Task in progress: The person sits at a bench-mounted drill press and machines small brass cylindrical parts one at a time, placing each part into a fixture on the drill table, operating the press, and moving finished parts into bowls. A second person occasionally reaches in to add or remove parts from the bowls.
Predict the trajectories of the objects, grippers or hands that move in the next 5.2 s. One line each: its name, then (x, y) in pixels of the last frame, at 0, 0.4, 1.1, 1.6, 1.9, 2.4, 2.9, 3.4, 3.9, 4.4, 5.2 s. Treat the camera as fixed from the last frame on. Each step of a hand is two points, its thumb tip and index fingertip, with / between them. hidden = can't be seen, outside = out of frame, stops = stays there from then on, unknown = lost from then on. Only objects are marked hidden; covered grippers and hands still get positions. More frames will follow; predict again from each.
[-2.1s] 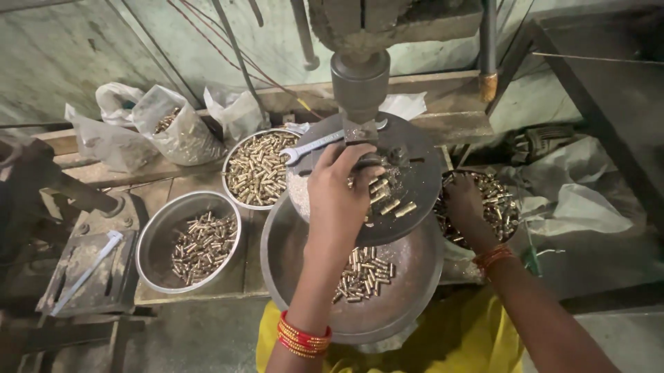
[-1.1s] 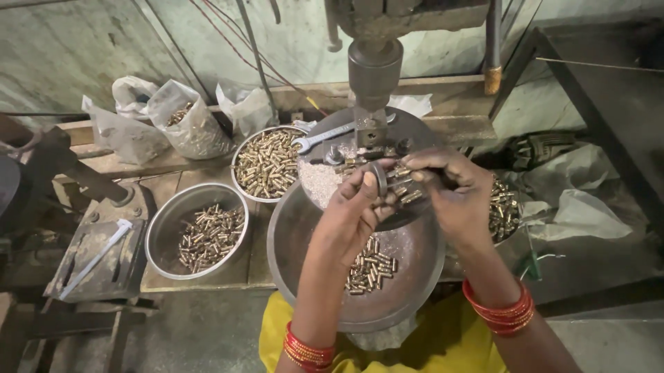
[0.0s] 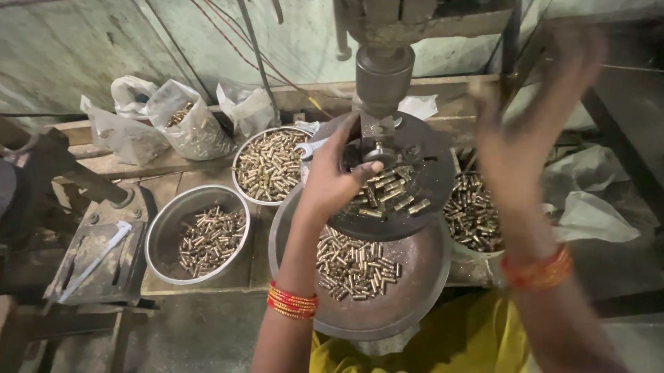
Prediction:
drill press feed lever with orange tip: (510, 54) (510, 54) (510, 54) (510, 54) (510, 54) (510, 54) (510, 54) (510, 54) (510, 54) (510, 54) (512, 14)
round dark metal part holder: (365, 160) (378, 170) (373, 158) (380, 157) (367, 180) (351, 201) (393, 227) (402, 233) (367, 173) (371, 161) (364, 158)
small brass cylinder: hidden hidden hidden hidden hidden (457, 189) (419, 204) (423, 230) (373, 152) (375, 149) (378, 146)
left hand: (380, 166)/(356, 114) (379, 176)/(362, 120) (382, 164)/(382, 141) (392, 164)/(388, 143) (386, 186)/(380, 165) (358, 203)/(357, 188) (399, 231)/(405, 210) (399, 231)/(407, 218) (373, 177)/(368, 154) (363, 177)/(379, 147) (377, 160)/(354, 116)
right hand: (474, 83)/(547, 35) outside (449, 194)/(444, 190) (439, 193)/(441, 189) (439, 204)/(431, 189) (459, 195)/(461, 191) (446, 219)/(440, 203) (436, 227)/(428, 217) (423, 219)/(424, 192) (418, 235)/(396, 203) (476, 39)/outside

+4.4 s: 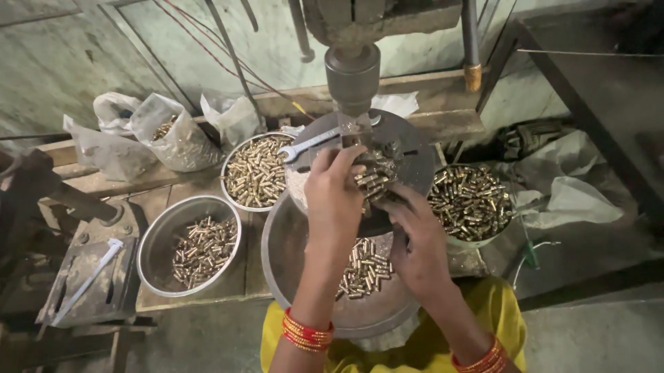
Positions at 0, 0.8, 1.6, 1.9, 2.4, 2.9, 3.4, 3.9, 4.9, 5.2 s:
drill press feed lever with orange tip: (471, 49) (475, 12) (468, 47) stops
round dark metal part holder: (354, 162) (348, 160) (359, 158) (350, 195) (285, 198) (278, 198) (259, 200) (271, 212) (335, 250) (340, 254)
handful of brass cylinders: (376, 178) (376, 178) (376, 178) (376, 178) (334, 193) (307, 195) (294, 211) (283, 224) (353, 257) (353, 257)
left hand: (348, 178)/(361, 147) (361, 161)/(336, 119) (358, 165)/(360, 141) (361, 203)/(353, 182) (287, 194)/(280, 186) (273, 195)/(273, 190) (263, 197)/(278, 170) (261, 211)/(274, 191) (350, 258)/(351, 246) (346, 255)/(343, 249)
right hand: (406, 231)/(382, 201) (446, 38)/outside (440, 85)/(451, 73) (421, 162)/(416, 152) (360, 188)/(342, 168) (322, 196)/(310, 171) (271, 208)/(264, 178) (286, 232)/(273, 185) (400, 273)/(392, 257) (470, 229)/(472, 206)

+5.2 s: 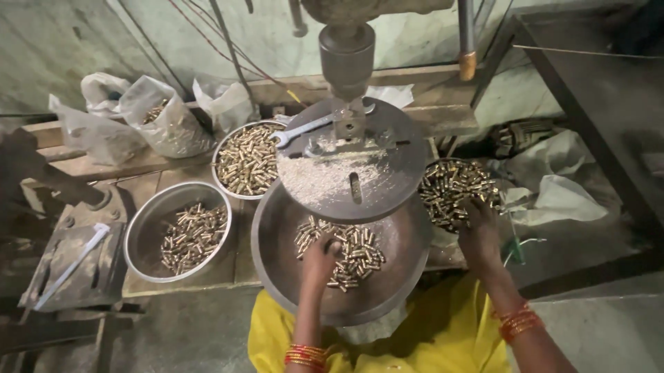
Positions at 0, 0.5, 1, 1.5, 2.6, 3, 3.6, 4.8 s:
drill press feed lever with orange tip: (466, 38) (466, 38) (466, 38) (466, 38) (466, 38) (466, 38) outside (476, 36)
round dark metal part holder: (331, 243) (335, 241) (338, 236) (365, 244) (347, 162) (352, 146) (344, 141) (356, 143)
small brass cylinder: hidden hidden hidden (425, 224) (359, 133) (357, 131) (356, 128) hidden
left hand: (337, 245)/(334, 239) (341, 241)/(339, 235) (345, 238)/(342, 231) (371, 247)/(377, 236) (355, 171)/(354, 146) (347, 151)/(354, 135) (360, 142)/(331, 94) (361, 146)/(361, 123)
right hand: (461, 221)/(464, 198) (449, 201)/(445, 190) (446, 206)/(441, 188) (426, 225)/(427, 217) (411, 255)/(405, 242) (397, 271)/(387, 262) (439, 20)/outside (445, 204)/(439, 196)

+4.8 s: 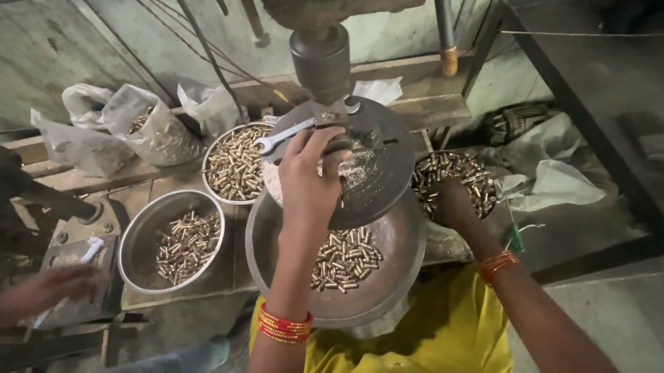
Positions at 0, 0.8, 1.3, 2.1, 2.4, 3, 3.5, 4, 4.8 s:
round dark metal part holder: (336, 148) (310, 185) (374, 212) (367, 221) (336, 179) (329, 146) (336, 165) (324, 149) (321, 184)
small brass cylinder: hidden hidden (410, 200) (387, 207) (344, 150) (333, 132) (340, 150) hidden hidden
left hand: (342, 151)/(339, 128) (317, 190)/(312, 173) (380, 222)/(384, 196) (368, 227)/(375, 202) (351, 181)/(344, 154) (337, 150)/(303, 94) (340, 165)/(313, 119) (331, 156)/(312, 126) (328, 189)/(327, 169)
right hand: (437, 200)/(430, 192) (435, 188)/(433, 182) (423, 195)/(418, 186) (398, 198)/(394, 195) (388, 191)/(384, 170) (419, 133)/(439, 104) outside (410, 111)/(413, 110) (442, 149)/(440, 139)

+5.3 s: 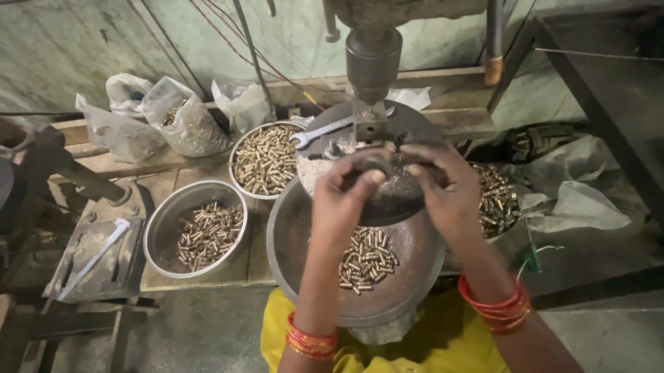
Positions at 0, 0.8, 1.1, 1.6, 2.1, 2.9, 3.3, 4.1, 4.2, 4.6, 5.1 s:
drill press feed lever with orange tip: (494, 42) (494, 42) (494, 42) (494, 42) (494, 42) (494, 42) (494, 42) (490, 31) (490, 30) (488, 24) (490, 40)
round dark metal part holder: (373, 169) (358, 146) (360, 157) (362, 146) (355, 170) (374, 176) (358, 152) (359, 150) (367, 160) (359, 146) (367, 144)
small brass cylinder: (392, 149) (368, 133) (368, 142) hidden hidden hidden hidden hidden hidden hidden hidden
small brass cylinder: hidden hidden hidden hidden hidden (398, 166) (387, 155) (368, 136) (374, 146) (365, 132) hidden
left hand: (383, 177)/(385, 157) (371, 156)/(344, 105) (369, 158)/(345, 109) (362, 150)/(360, 125) (365, 179)/(357, 154) (367, 171)/(385, 169) (358, 158)/(365, 131) (375, 154)/(341, 104) (376, 164)/(346, 116) (367, 148)/(334, 105) (370, 148)/(374, 128)
right hand: (409, 167)/(406, 152) (482, 30)/outside outside (439, 159)/(437, 154) (466, 158)/(470, 155) (411, 175)/(401, 150) (413, 172)/(396, 155) (470, 13)/outside (453, 9)/outside (449, 39)/(460, 17) (443, 206)/(441, 197)

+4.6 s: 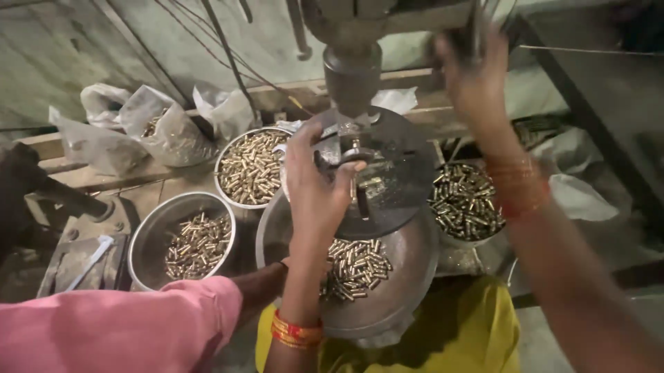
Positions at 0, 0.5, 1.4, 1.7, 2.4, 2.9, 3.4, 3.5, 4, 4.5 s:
drill press feed lever with orange tip: (477, 31) (479, 48) (479, 48) (479, 48) (473, 24) (474, 39) (475, 55) stops
round dark metal part holder: (351, 160) (359, 157) (362, 197) (353, 170) (348, 151) (364, 168) (355, 162) (355, 165) (338, 188) (352, 197)
small brass cylinder: hidden hidden (387, 168) (357, 145) (354, 137) (369, 155) hidden hidden hidden hidden
small brass cylinder: hidden hidden hidden hidden hidden hidden hidden hidden (453, 158) (380, 182)
left hand: (359, 161)/(324, 119) (362, 161)/(365, 141) (368, 193)/(377, 178) (346, 184)/(358, 152) (360, 151)/(333, 100) (371, 173)/(344, 120) (360, 167)/(358, 141) (362, 169)/(361, 143) (347, 193)/(341, 173) (348, 197)/(359, 176)
right hand: (438, 44)/(448, 22) (440, 208)/(437, 200) (400, 181)/(396, 168) (410, 173)/(398, 162) (437, 43)/outside (456, 7)/outside (430, 188)/(429, 181) (432, 195)/(432, 187) (461, 164)/(464, 151) (399, 184)/(390, 171)

